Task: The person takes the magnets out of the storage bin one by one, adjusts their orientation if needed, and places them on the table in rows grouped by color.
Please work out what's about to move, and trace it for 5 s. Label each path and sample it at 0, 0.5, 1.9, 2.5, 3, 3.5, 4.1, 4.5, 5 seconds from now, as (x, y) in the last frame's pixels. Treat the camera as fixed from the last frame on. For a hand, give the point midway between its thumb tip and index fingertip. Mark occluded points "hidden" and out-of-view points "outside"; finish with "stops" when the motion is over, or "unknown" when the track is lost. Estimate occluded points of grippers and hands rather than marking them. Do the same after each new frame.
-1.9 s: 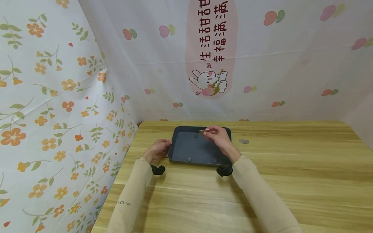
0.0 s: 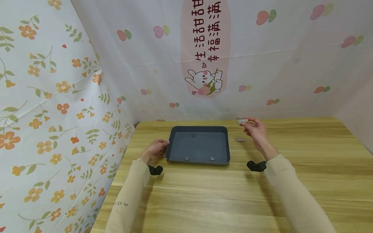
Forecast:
silver rectangular magnet: (242, 122) (252, 124) (265, 131) (264, 135) (264, 136) (264, 138) stops
right hand: (246, 121) (256, 123) (268, 130) (267, 134) (268, 136) (269, 137) stops

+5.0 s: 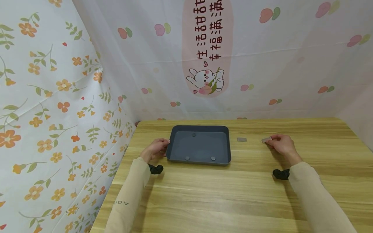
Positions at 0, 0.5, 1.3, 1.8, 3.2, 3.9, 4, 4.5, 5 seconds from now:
right hand: (271, 140) (273, 141) (274, 141) (273, 142) (263, 131) (239, 132) (236, 134) (224, 143) (217, 151)

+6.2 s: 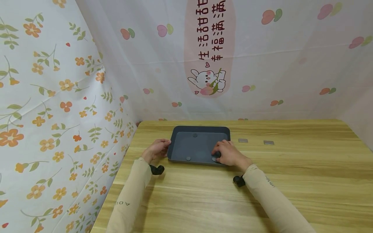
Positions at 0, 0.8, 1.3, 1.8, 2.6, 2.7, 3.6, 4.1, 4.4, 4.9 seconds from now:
dark round magnet: (214, 159) (214, 159) (214, 159) (214, 159) (215, 159) (215, 159) (215, 158) (215, 156) (214, 153) (213, 149)

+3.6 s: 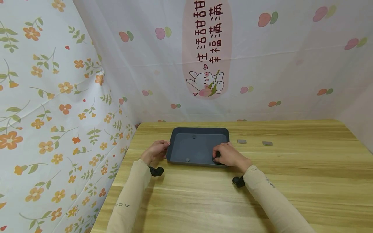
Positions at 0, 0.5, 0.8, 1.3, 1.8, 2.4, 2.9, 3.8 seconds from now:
dark round magnet: (214, 159) (213, 157) (213, 155) (212, 150) (216, 146) (221, 143) (225, 142) (232, 142)
right hand: (216, 161) (216, 158) (215, 157) (214, 153) (217, 148) (221, 145) (226, 144) (232, 144)

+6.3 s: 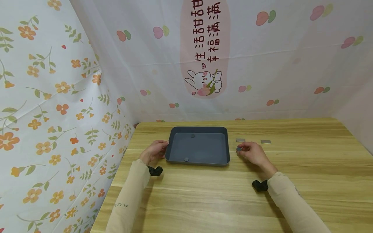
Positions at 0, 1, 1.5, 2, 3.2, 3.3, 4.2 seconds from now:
right hand: (240, 150) (241, 153) (241, 153) (241, 150) (195, 154) (193, 155) (189, 158)

